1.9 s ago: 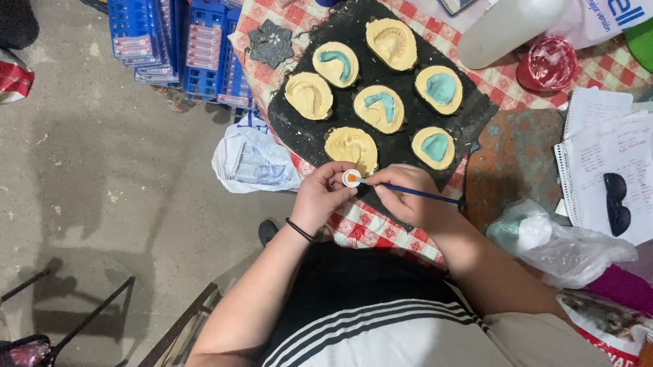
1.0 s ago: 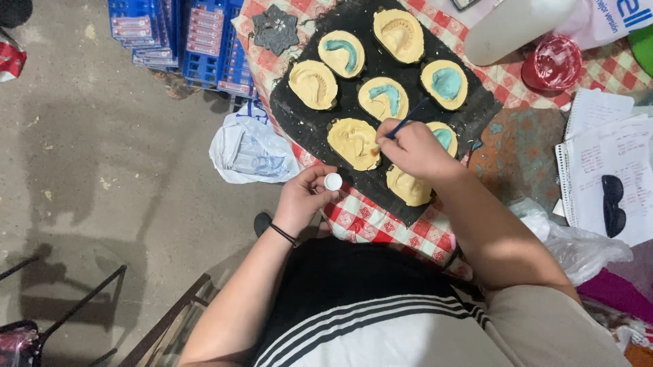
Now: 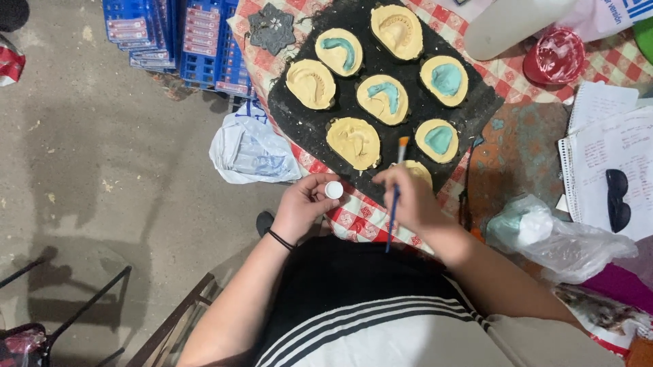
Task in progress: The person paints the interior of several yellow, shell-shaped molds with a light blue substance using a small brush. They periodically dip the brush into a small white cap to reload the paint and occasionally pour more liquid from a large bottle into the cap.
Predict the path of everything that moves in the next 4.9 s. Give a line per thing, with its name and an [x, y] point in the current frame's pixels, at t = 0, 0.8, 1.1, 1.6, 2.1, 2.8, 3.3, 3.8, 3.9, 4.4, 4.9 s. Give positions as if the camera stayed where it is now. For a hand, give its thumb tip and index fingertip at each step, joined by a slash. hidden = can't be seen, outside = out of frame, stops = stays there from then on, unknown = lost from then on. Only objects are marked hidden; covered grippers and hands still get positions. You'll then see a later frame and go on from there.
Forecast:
small blue-handled paintbrush: [396, 194] [403, 199] [414, 188] [436, 176] [414, 189] [416, 149] [391, 142] [408, 121] [391, 133] [406, 111] [399, 113]
small white cap: [334, 190] [334, 188] [335, 184] [333, 184] [344, 184] [346, 192] [352, 197] stops
left hand: [341, 206]/[337, 180] [341, 204]/[337, 178] [340, 200]/[337, 172] [338, 199]/[333, 172] [350, 199]/[346, 171] [350, 206]/[350, 183] [355, 213]/[356, 190] stops
right hand: [384, 193]/[386, 190] [390, 193]/[391, 191] [390, 187]/[397, 177] [402, 178]/[411, 162] [379, 191]/[372, 187] [389, 152]/[384, 153] [373, 153]/[374, 156] [389, 137]/[383, 140] [380, 143]/[379, 146] [385, 128]/[382, 128] [382, 126]/[382, 124]

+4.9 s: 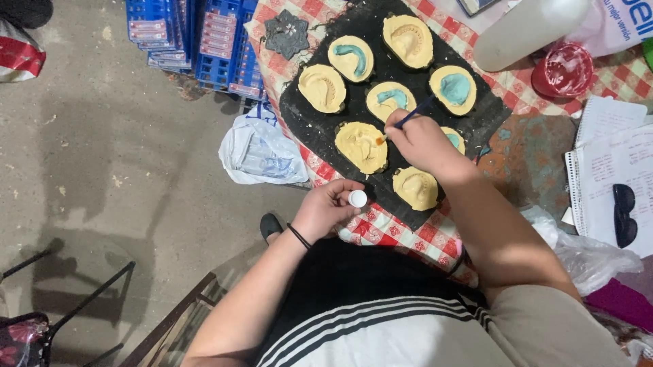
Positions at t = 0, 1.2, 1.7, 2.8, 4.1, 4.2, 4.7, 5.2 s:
small blue-handled paintbrush: [407, 118] [397, 142] [404, 140] [389, 117] [386, 126] [376, 136] [368, 130] [367, 123]
left hand: [360, 215]/[362, 190] [359, 202]/[356, 175] [361, 208]/[361, 182] stops
right hand: [391, 131]/[390, 129] [376, 148]/[374, 153] [382, 146]/[381, 152] [376, 125]/[377, 132] [374, 137]/[386, 145] [366, 141]/[379, 148] [359, 137]/[377, 146] [360, 135]/[381, 145]

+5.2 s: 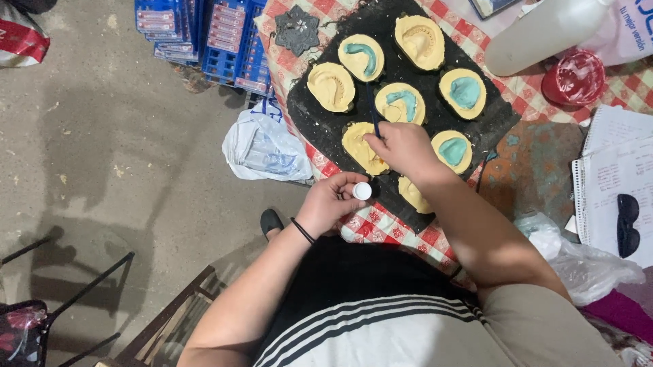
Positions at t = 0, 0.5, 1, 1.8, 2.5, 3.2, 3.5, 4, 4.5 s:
small blue-handled paintbrush: [375, 124] [378, 126] [409, 121] [420, 189] [413, 190] [398, 119] [391, 121] [387, 125] [385, 130]
small white cap: [361, 191] [363, 190] [364, 192] [357, 177] [358, 178] [356, 185] stops
left hand: [365, 207]/[367, 182] [365, 207]/[368, 181] [368, 208]/[370, 182] [362, 192]/[359, 166] [362, 193]/[360, 167] [361, 200]/[359, 174] stops
right hand: [369, 136]/[389, 147] [370, 134]/[390, 143] [394, 125]/[398, 133] [383, 182]/[376, 181] [377, 183]/[374, 185] [380, 125]/[380, 123] [372, 130]/[371, 130] [366, 124]/[364, 123] [362, 131]/[360, 128]

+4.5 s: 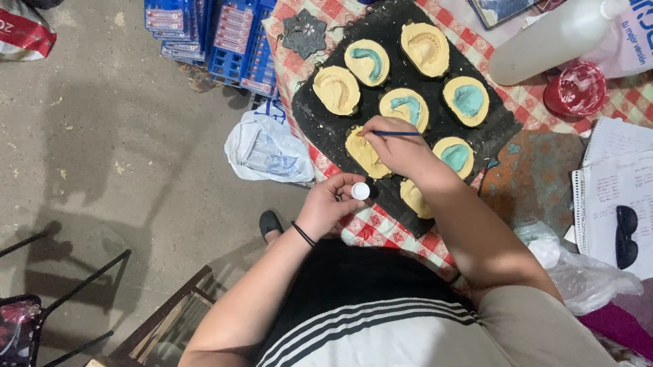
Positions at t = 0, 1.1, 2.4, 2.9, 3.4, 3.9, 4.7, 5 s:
small blue-handled paintbrush: [390, 134] [400, 188] [382, 116] [404, 127] [408, 120] [402, 134] [415, 124] [416, 117]
left hand: [365, 206]/[364, 180] [363, 191]/[358, 167] [366, 204]/[365, 179] [368, 207]/[368, 182] stops
right hand: [366, 134]/[364, 131] [369, 183]/[368, 189] [367, 133]/[366, 138] [377, 129]/[376, 128] [390, 128]/[392, 133] [387, 135]/[390, 140] [392, 126]/[392, 128] [396, 116]/[393, 119]

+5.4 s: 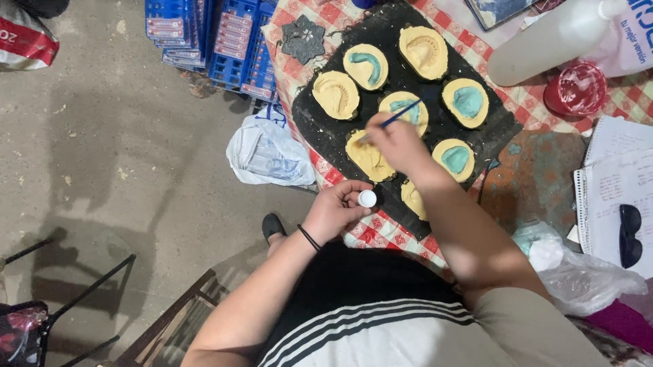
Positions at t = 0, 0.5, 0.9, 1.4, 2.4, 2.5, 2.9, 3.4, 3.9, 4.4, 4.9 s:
small blue-handled paintbrush: [389, 121] [389, 116] [434, 117] [425, 152] [413, 204] [400, 201] [396, 161] [404, 160] [401, 136] [394, 130] [388, 136]
right hand: [369, 131]/[366, 131] [370, 122]/[367, 125] [405, 122]/[401, 127] [402, 150]/[399, 147] [380, 194]/[376, 193] [375, 196]/[370, 197] [380, 161]/[381, 165] [381, 165]/[384, 171] [378, 147]/[378, 151] [375, 134]/[373, 133] [369, 142]/[367, 143]

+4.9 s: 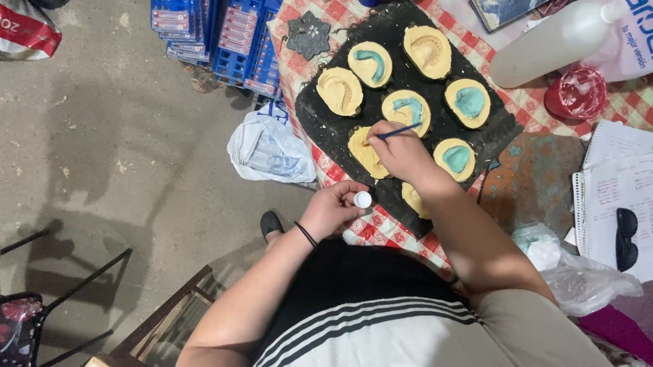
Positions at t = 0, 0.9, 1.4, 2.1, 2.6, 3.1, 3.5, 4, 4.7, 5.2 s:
small blue-handled paintbrush: [392, 133] [390, 114] [418, 119] [410, 135] [402, 135] [408, 130] [404, 130] [409, 146] [409, 147] [408, 151]
right hand: [373, 138]/[370, 139] [371, 121]/[368, 125] [390, 126]/[389, 129] [389, 131]/[391, 136] [380, 132]/[378, 131] [390, 130]/[393, 136] [387, 137]/[392, 141] [390, 151]/[393, 157] [386, 152]/[387, 161] [380, 158]/[383, 167]

